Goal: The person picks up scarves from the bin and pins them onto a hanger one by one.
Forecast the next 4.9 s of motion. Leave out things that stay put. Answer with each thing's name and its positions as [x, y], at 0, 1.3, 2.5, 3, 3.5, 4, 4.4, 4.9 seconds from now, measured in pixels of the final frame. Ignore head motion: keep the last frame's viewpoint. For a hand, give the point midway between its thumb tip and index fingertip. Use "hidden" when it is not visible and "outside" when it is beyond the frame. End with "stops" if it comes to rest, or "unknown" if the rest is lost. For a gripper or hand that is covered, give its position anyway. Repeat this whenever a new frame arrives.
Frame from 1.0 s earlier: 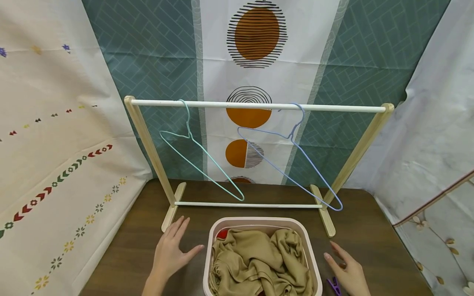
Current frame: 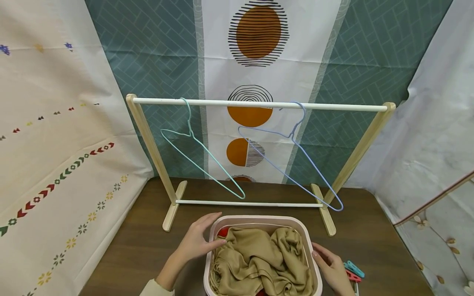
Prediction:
left hand: [222, 228] [250, 235] [255, 247] [255, 242] [255, 228] [260, 247] [256, 230] [258, 234]

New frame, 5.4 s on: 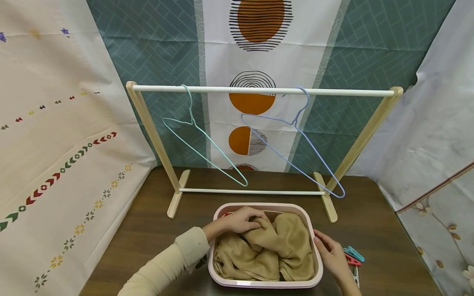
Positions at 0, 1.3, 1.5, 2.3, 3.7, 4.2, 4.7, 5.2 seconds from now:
tan scarf: [265, 247] [258, 235] [251, 228] [231, 202] [200, 201] [199, 202] stops
left hand: [264, 227] [249, 194] [243, 183] [205, 146] [166, 151] [167, 154] [169, 155] [171, 154]
right hand: [312, 234] [312, 235] [312, 235] [312, 235] [263, 174] [237, 163] [227, 163] [234, 157]

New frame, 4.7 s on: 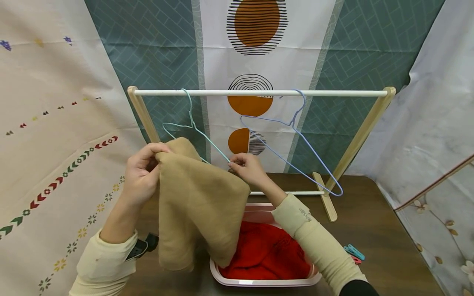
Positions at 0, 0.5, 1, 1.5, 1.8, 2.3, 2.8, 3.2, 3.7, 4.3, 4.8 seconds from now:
tan scarf: [201, 203] [202, 203] [205, 197] [205, 180] [207, 176] [223, 183] [230, 177] [230, 183] [224, 198] [231, 191] [232, 193]
mint green wire hanger: [201, 144] [205, 139] [208, 129] [229, 134] [234, 137] [228, 149] [232, 152] [238, 154] [237, 158] [243, 152] [237, 155]
left hand: [169, 156] [172, 155] [174, 152] [168, 132] [171, 125] [196, 133] [204, 119] [228, 130] [230, 144] [181, 159] [218, 175]
right hand: [226, 164] [234, 158] [250, 154] [274, 159] [278, 166] [280, 181] [281, 185] [286, 184] [288, 183] [293, 179] [290, 182]

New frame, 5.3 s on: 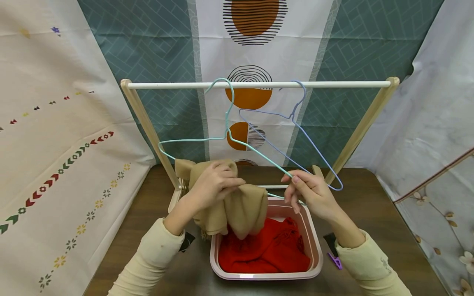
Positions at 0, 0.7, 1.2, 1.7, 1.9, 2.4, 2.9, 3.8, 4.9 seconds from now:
tan scarf: [228, 200] [231, 182] [231, 193] [232, 186] [232, 188] [228, 185] [225, 184] [224, 192] [222, 196]
mint green wire hanger: [228, 160] [226, 163] [235, 155] [241, 150] [239, 153] [244, 151] [239, 153] [223, 166] [224, 165]
left hand: [239, 185] [215, 145] [223, 161] [206, 166] [201, 166] [197, 165] [245, 190] [236, 155] [239, 166]
right hand: [285, 182] [283, 189] [291, 181] [294, 177] [294, 178] [302, 177] [296, 179] [285, 188] [288, 187]

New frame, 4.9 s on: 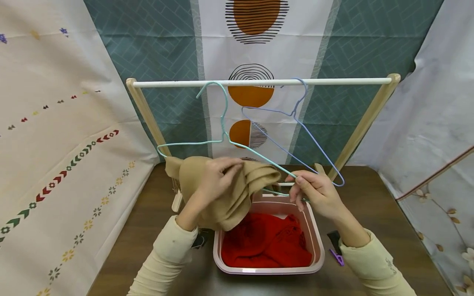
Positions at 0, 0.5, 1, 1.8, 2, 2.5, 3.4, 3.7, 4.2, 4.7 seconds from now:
tan scarf: [224, 192] [224, 195] [225, 185] [228, 188] [228, 184] [240, 187] [244, 191] [245, 193] [237, 182] [246, 182]
mint green wire hanger: [227, 161] [230, 157] [239, 150] [242, 151] [241, 149] [239, 143] [239, 148] [241, 150] [242, 151] [262, 131]
left hand: [241, 163] [235, 160] [186, 159] [197, 152] [199, 148] [194, 175] [194, 168] [199, 165] [202, 149] [190, 179]
right hand: [289, 182] [290, 178] [299, 172] [298, 172] [295, 170] [303, 162] [306, 162] [305, 163] [299, 167] [323, 151]

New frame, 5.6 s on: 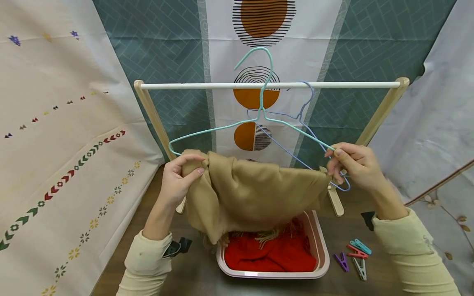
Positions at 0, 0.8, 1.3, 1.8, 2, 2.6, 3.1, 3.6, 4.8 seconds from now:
tan scarf: [252, 194] [243, 191] [241, 187] [241, 197] [241, 197] [239, 202] [238, 200] [242, 203] [246, 203]
mint green wire hanger: [259, 144] [258, 144] [254, 136] [247, 147] [247, 147] [239, 155] [233, 156] [228, 158] [239, 155]
left hand: [201, 164] [185, 154] [173, 149] [209, 166] [227, 175] [264, 181] [255, 168] [259, 152] [232, 178]
right hand: [328, 155] [329, 159] [329, 152] [322, 156] [321, 157] [314, 161] [306, 166] [303, 170] [313, 164]

